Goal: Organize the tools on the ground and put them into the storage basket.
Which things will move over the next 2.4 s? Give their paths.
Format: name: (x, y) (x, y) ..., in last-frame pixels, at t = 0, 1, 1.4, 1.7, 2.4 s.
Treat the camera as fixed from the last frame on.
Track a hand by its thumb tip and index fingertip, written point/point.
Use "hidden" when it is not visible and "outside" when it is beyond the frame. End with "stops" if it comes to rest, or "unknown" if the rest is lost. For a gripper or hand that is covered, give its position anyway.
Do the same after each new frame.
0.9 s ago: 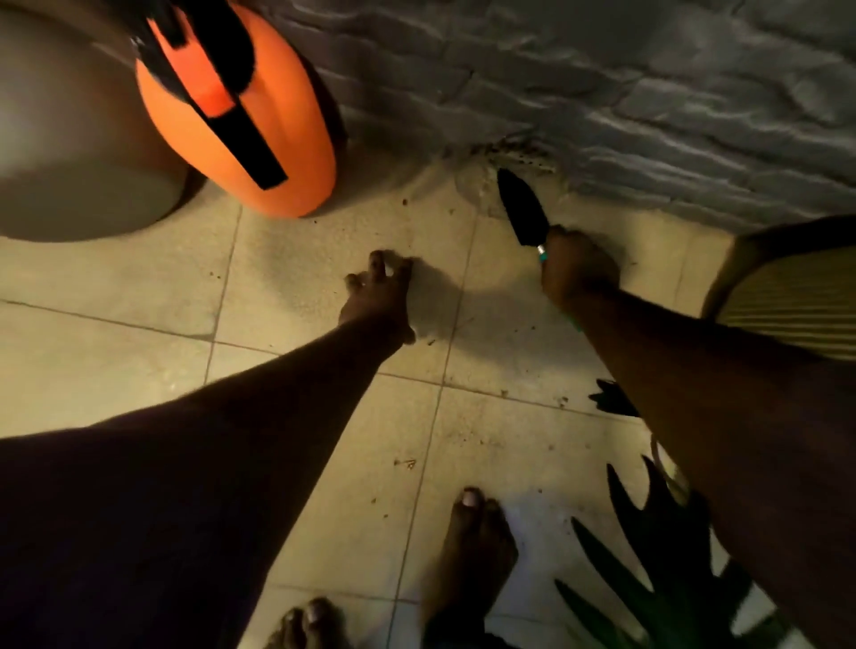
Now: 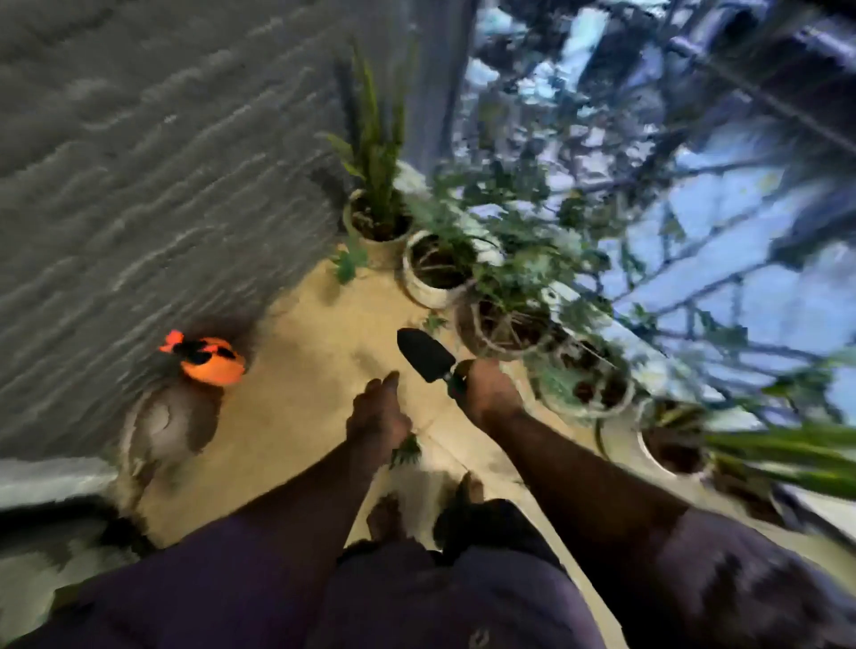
black garden trowel with green handle: (433, 361) outside outside outside outside
left hand: (407, 420)/(392, 373) outside outside outside outside
right hand: (451, 382)/(458, 383) outside outside outside outside

